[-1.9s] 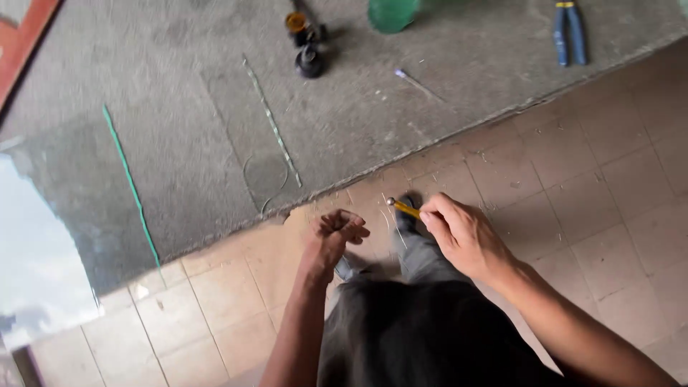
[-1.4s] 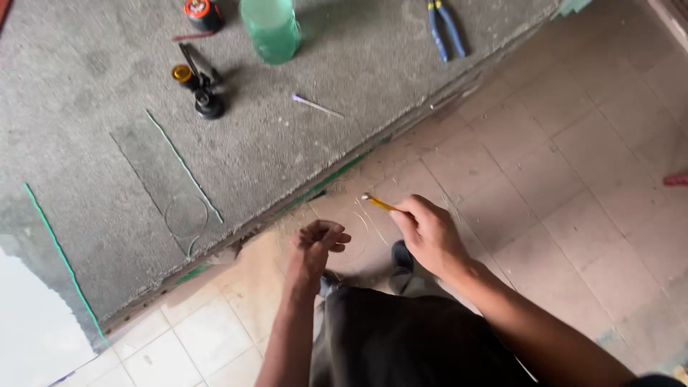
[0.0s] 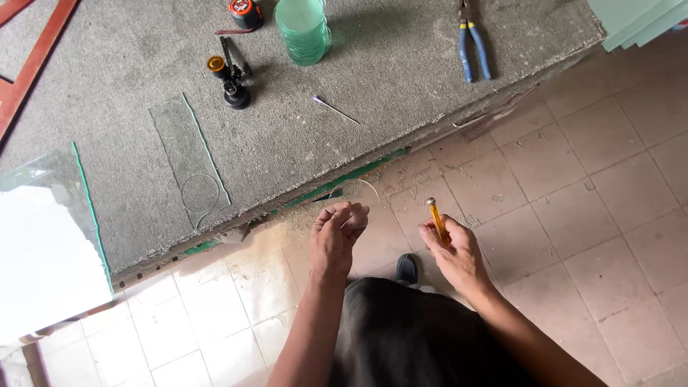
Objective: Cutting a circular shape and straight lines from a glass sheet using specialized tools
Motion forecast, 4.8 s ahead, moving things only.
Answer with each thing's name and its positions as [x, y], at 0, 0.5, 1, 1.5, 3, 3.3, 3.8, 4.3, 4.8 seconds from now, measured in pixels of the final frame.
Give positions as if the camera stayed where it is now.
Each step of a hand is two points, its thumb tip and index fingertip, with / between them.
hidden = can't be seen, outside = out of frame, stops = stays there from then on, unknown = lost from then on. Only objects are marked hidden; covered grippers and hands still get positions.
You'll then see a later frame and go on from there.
yellow-handled glass cutter: [441, 229] [411, 235] hidden hidden [227, 161] [226, 170] [239, 167] [200, 182] [193, 145]
clear glass strip: [189, 160] [189, 160] [189, 160] [189, 160] [216, 169] [215, 172] [216, 171] [214, 176] [205, 170]
clear glass disc: [356, 202] [318, 189] hidden hidden [294, 137] stops
left hand: [348, 202]/[348, 206] [320, 196]/[314, 200] [193, 179]/[192, 183] outside/[1, 231] [243, 211]/[251, 213] [238, 212]/[244, 213] [240, 212]/[245, 212] [239, 214]/[245, 214] [241, 237]/[249, 234]
right hand: [422, 227]/[422, 233] [401, 238]/[416, 256] [314, 196]/[313, 191] [165, 183]/[179, 173] [221, 178]/[219, 177] [220, 185]/[220, 181] [233, 179]/[237, 173] [194, 195]/[198, 194] [186, 156]/[195, 159]

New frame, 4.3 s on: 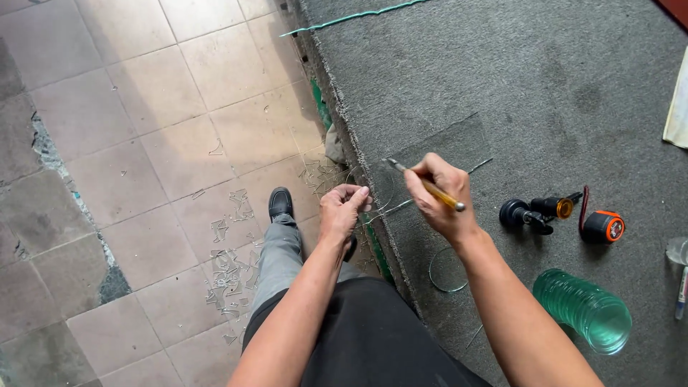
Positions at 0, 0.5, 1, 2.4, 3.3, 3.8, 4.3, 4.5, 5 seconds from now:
yellow-handled glass cutter: [427, 186] [473, 186] [456, 261] outside outside [365, 351] [443, 316] [449, 315] [509, 276]
clear glass strip: [419, 172] [429, 164] [429, 164] [429, 164] [429, 164] [437, 166] [427, 167] [431, 167] [439, 178]
clear glass disc: hidden [354, 210] [402, 255] outside [452, 255] [450, 265] stops
left hand: [367, 187]/[366, 191] [342, 197]/[343, 200] [382, 230]/[387, 207] outside [450, 243]/[447, 224] [374, 192]/[379, 174] [366, 175]/[350, 173] [368, 168]/[352, 168] [368, 168]/[360, 173]
right hand: [409, 173]/[411, 178] [460, 172]/[454, 178] [430, 234]/[421, 253] outside outside [354, 344]/[352, 341] [446, 322]/[448, 301] [450, 319]/[451, 299] [498, 253]/[481, 257]

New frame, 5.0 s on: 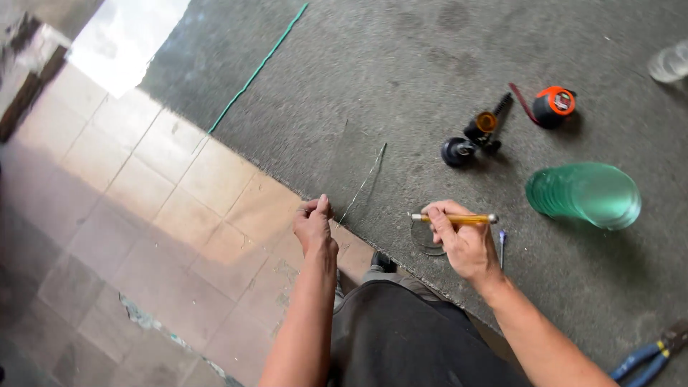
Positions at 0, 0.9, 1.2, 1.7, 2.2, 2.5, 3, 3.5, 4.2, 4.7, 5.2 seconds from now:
yellow-handled glass cutter: [455, 218] [364, 199] [365, 207] [366, 187] [367, 212] [376, 207] hidden hidden outside outside outside
clear glass strip: [350, 177] [336, 187] [334, 187] [331, 195] [333, 187] [358, 200] stops
clear glass disc: hidden hidden hidden hidden hidden [317, 233] hidden hidden outside outside outside
left hand: [324, 195]/[321, 202] [322, 206]/[324, 212] [323, 206]/[324, 212] [317, 213]/[319, 219] [321, 218]/[325, 222] [301, 229]/[305, 234] [317, 244]/[323, 246] unknown
right hand: [431, 206]/[425, 217] [344, 200]/[347, 198] [344, 205]/[356, 208] [345, 186]/[353, 188] [381, 212]/[353, 182] [365, 205]/[351, 194] [333, 195]/[349, 208] unknown

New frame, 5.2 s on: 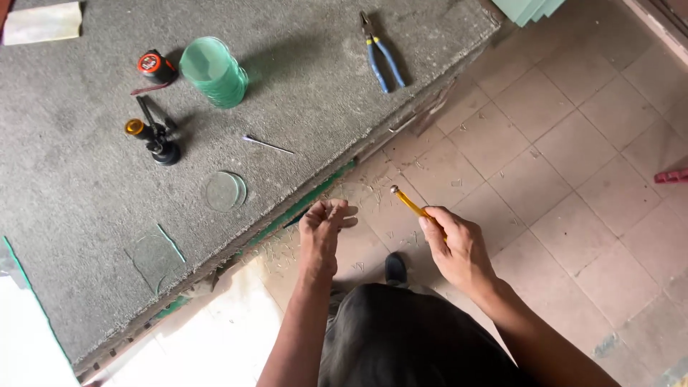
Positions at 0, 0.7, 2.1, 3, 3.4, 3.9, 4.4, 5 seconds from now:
yellow-handled glass cutter: [417, 210] [332, 94] [323, 72] [323, 72] [323, 72] [323, 72] [323, 72] [330, 70]
blue-handled pliers: [378, 52] [378, 52] [371, 178] [376, 181] [412, 160] [414, 55] hidden hidden
clear glass strip: [155, 258] [155, 258] [155, 258] [155, 258] [155, 258] [155, 258] [144, 250] [137, 253]
clear glass disc: [351, 201] [246, 260] [326, 141] [327, 144] [327, 140] [224, 189] stops
left hand: [344, 200]/[345, 204] [248, 267]/[245, 275] [322, 147]/[307, 138] [324, 147]/[306, 140] [329, 148]/[305, 139] [224, 190]/[203, 201] [176, 266]/[163, 281] [170, 248]/[151, 276]
right hand: [423, 221]/[421, 219] [335, 107]/[335, 89] [387, 202]/[379, 197] [391, 200]/[389, 201] [424, 186]/[415, 182] [432, 85]/[426, 76] [368, 73]/[378, 61] [354, 71]/[368, 65]

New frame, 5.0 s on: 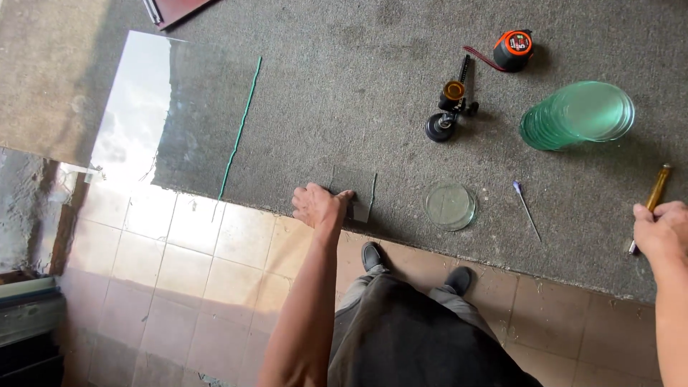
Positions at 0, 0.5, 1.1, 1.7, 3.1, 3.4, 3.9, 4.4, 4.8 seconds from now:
yellow-handled glass cutter: [649, 209] [574, 281] outside outside outside outside [672, 250] outside outside
blue-handled pliers: hidden outside outside outside outside outside outside outside [645, 370]
clear glass strip: [353, 196] [412, 244] [531, 357] outside outside [522, 382] [542, 324] [584, 270] [603, 277]
left hand: [352, 193]/[317, 195] [402, 242]/[395, 252] [513, 358]/[505, 357] outside outside [502, 364]/[501, 362] [517, 311]/[512, 309] [563, 268]/[557, 264] [576, 269]/[566, 243]
right hand: [635, 205]/[656, 215] [574, 289]/[570, 282] outside outside outside outside [651, 278]/[661, 269] outside [630, 386]/[623, 386]

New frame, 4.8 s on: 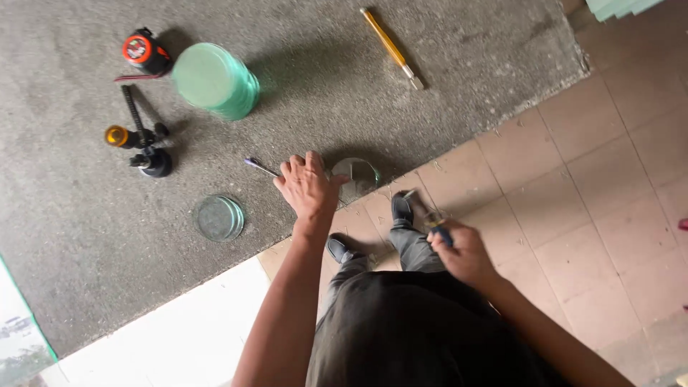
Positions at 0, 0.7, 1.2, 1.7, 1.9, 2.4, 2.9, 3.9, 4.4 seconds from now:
blue-handled pliers: [435, 223] [404, 222] [401, 221] [400, 222] [403, 219] [406, 222] [387, 233] [388, 235] [408, 245]
left hand: [347, 181]/[320, 171] [348, 177]/[326, 168] [348, 177]/[326, 167] [347, 177]/[327, 166] [350, 179]/[329, 163] [350, 181]/[330, 159] [350, 178]/[329, 158] [355, 184]/[341, 185] [346, 180]/[341, 178]
right hand: [435, 242]/[433, 246] [417, 238]/[409, 231] [412, 234]/[409, 231] [412, 241]/[406, 232] [415, 235]/[409, 231] [413, 234]/[409, 232] [394, 252]/[390, 248] [390, 249]/[395, 249] [420, 267]/[419, 268]

